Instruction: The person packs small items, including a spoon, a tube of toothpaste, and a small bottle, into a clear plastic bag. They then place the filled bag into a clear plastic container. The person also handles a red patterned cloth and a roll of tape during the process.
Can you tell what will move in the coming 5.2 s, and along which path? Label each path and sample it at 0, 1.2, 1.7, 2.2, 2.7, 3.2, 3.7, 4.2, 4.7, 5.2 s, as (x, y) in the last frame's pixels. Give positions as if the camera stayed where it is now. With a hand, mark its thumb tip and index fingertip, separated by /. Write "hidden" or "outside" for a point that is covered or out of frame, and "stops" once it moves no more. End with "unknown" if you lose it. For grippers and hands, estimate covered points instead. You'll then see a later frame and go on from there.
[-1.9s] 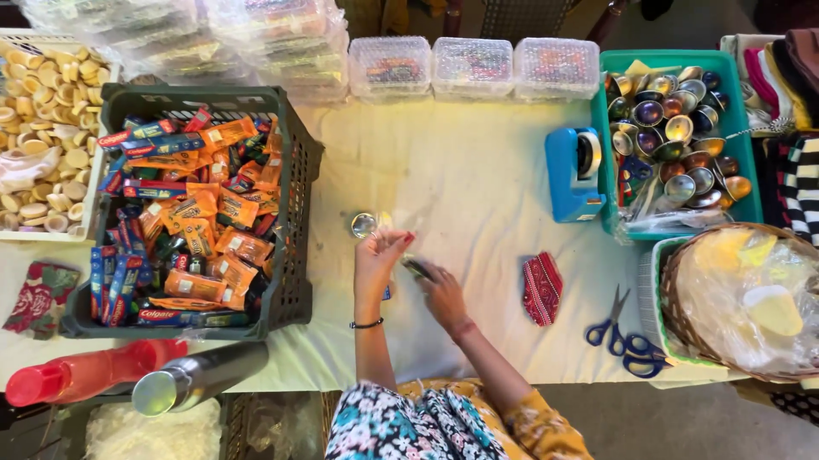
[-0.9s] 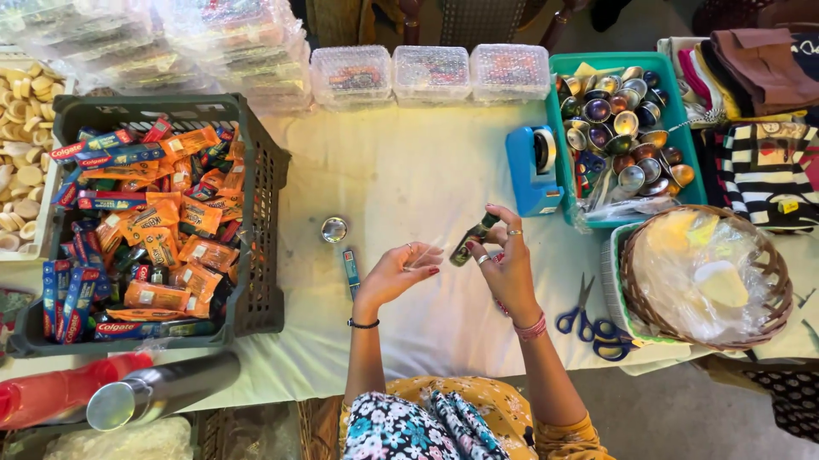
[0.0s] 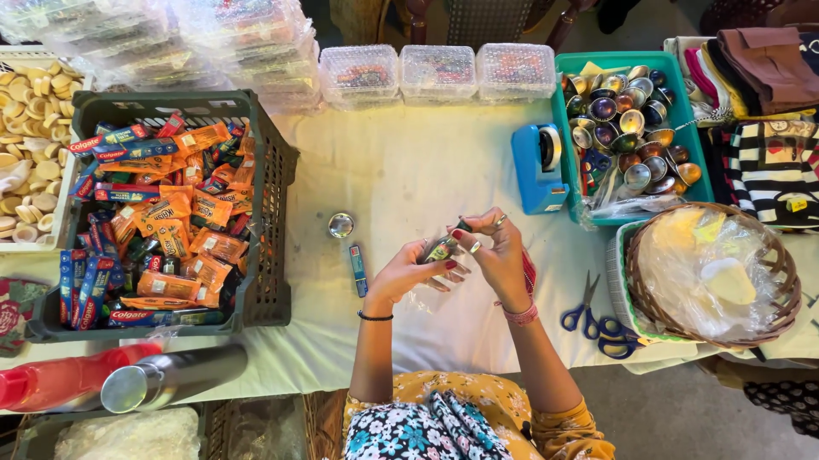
small dark bottle: (443, 245) (322, 267) (359, 268) (403, 267) (412, 277) (412, 266) (412, 268) (415, 274) (417, 281) (411, 279)
small Colgate toothpaste box: (358, 270) hidden (443, 264) (510, 229) (502, 225) (516, 228) (493, 218) (471, 224) (446, 252) (427, 280)
small clear plastic bag: (431, 279) (332, 261) (367, 250) (422, 254) (431, 272) (426, 264) (426, 266) (427, 269) (435, 267) (438, 268)
left hand: (448, 261)/(457, 253) (317, 242)/(317, 226) (373, 244)/(375, 231) (425, 259)/(429, 241) (435, 278)/(449, 255) (437, 268)/(443, 237) (434, 271)/(444, 242) (438, 263)/(447, 247) (438, 253)/(449, 252) (430, 247)/(440, 242)
right hand: (460, 233)/(473, 228) (365, 307)/(360, 273) (465, 269)/(460, 258) (529, 246)/(523, 235) (493, 240)/(534, 188) (511, 247)/(550, 188) (495, 229)/(514, 181) (473, 231)/(494, 194) (464, 232)/(468, 221) (465, 233)/(447, 234)

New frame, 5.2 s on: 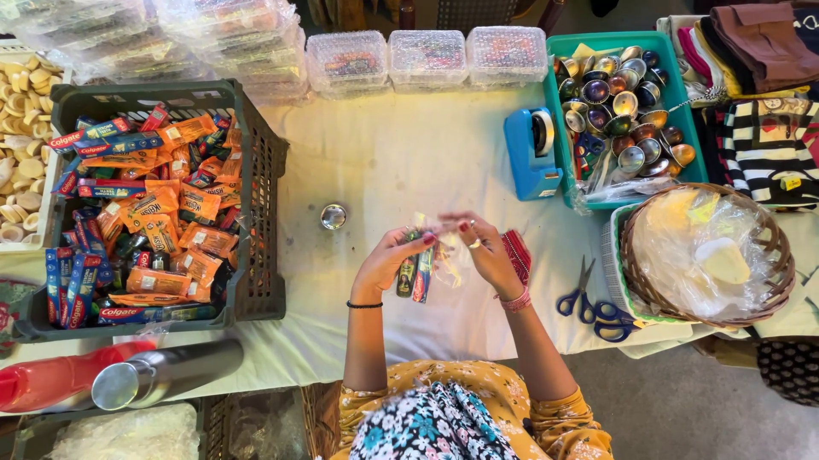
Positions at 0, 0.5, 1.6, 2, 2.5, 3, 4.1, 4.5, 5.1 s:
small dark bottle: (407, 271) (400, 254) (374, 250) (292, 253) (331, 250) (363, 243) (389, 256) (402, 261) (393, 270)
small Colgate toothpaste box: (424, 271) (414, 246) (386, 239) (296, 238) (339, 235) (377, 238) (405, 262) (415, 267) (410, 278)
small round metallic cup: (333, 216) (333, 216) (333, 216) (333, 216) (333, 216) (333, 216) (500, 224) (451, 235) (449, 259)
small clear plastic bag: (434, 259) (417, 238) (386, 229) (287, 223) (334, 214) (373, 237) (406, 260) (417, 265) (419, 272)
left hand: (426, 238)/(436, 233) (397, 215)/(409, 200) (379, 220)/(382, 203) (285, 232)/(279, 218) (323, 224)/(322, 210) (385, 233)/(384, 218) (413, 257)/(420, 242) (425, 270)/(434, 255) (419, 273)/(432, 258)
right hand: (460, 223)/(443, 224) (435, 263)/(430, 256) (437, 248)/(434, 246) (394, 232)/(396, 218) (350, 240)/(340, 220) (457, 289)/(456, 276) (497, 237)/(514, 206) (457, 242)/(461, 222) (459, 258)/(451, 249)

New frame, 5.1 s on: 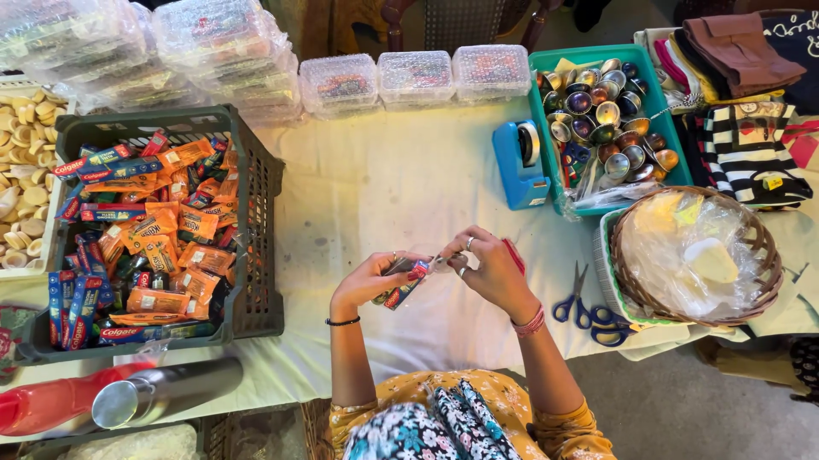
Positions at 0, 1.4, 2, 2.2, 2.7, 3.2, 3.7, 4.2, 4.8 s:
small dark bottle: (390, 279) (399, 267) (402, 261) (405, 266) (406, 271) (397, 266) stops
small Colgate toothpaste box: (407, 285) (413, 267) (416, 257) (418, 264) (416, 267) (408, 262) stops
small round metallic cup: (442, 262) (433, 272) (433, 271) (434, 277) (435, 277) (425, 274) stops
small clear plastic bag: (413, 277) (420, 264) (424, 256) (426, 260) (421, 261) (407, 258) stops
left hand: (415, 279)/(427, 264) (409, 254)/(426, 241) (399, 230)/(413, 229) (400, 235)/(413, 235) (386, 250)/(391, 247) (421, 280)/(405, 252) (391, 381)/(363, 356) outside outside
right hand: (453, 263)/(444, 254) (443, 268)/(454, 222) (452, 252)/(444, 241) (451, 248)/(444, 244) (440, 244)/(446, 233) (441, 291)/(457, 262) (442, 307)/(452, 277) (442, 320)/(448, 292) (450, 324)/(457, 300)

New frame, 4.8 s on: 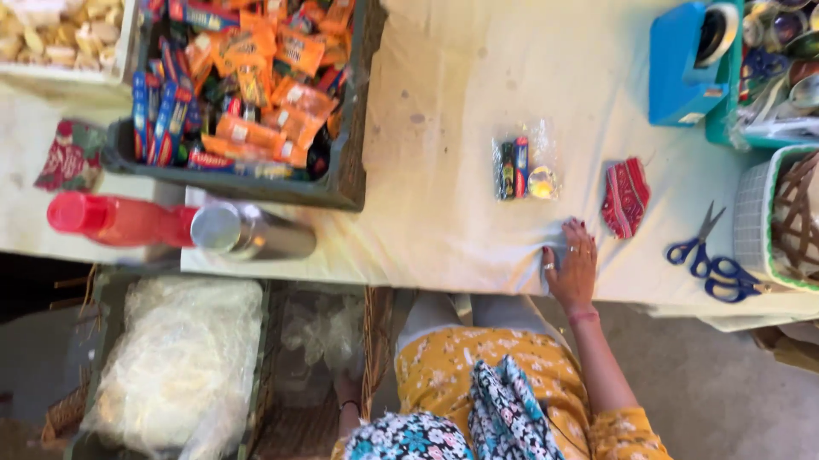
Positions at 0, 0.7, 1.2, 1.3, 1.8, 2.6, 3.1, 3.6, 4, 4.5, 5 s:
small dark bottle: (505, 170) (505, 170) (505, 170) (505, 170) (505, 170) (505, 170) (505, 170) (505, 170) (575, 155) (503, 169) (514, 170)
small Colgate toothpaste box: (521, 167) (521, 167) (521, 167) (521, 167) (521, 167) (521, 167) (521, 167) (521, 167) (590, 153) (516, 179) (525, 177)
small round metallic cup: (541, 183) (541, 183) (541, 183) (541, 183) (541, 183) (541, 183) (541, 183) (541, 183) (587, 184) (513, 208) (523, 202)
small clear plastic bag: (525, 161) (525, 161) (525, 161) (525, 161) (525, 161) (525, 161) (525, 161) (521, 173) (587, 163) (520, 187) (528, 185)
clear plastic hinged container: hidden hidden hidden (466, 252) (524, 187) (527, 194) (536, 222) (462, 210) (475, 189) (499, 170) (505, 164)
left hand: (368, 368)/(346, 368) (365, 339)/(360, 339) unknown
right hand: (548, 249)/(566, 224) (549, 237)/(571, 209) (550, 212)/(570, 187) (557, 201)/(553, 185) (559, 215)/(576, 177) (562, 200)/(555, 186) (586, 161)/(561, 173) (533, 152)/(548, 151) (603, 159)/(603, 164) (545, 187)/(545, 181) (543, 193)/(542, 190)

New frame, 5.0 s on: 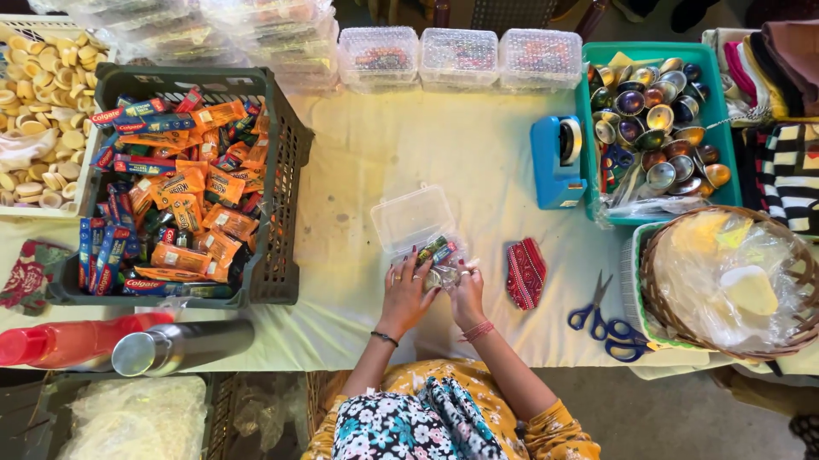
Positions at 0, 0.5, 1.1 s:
left hand: (437, 290)/(426, 260) (425, 286)/(419, 259) (427, 297)/(418, 275)
right hand: (462, 265)/(463, 262) (463, 275)/(464, 265) (450, 279)/(452, 273)

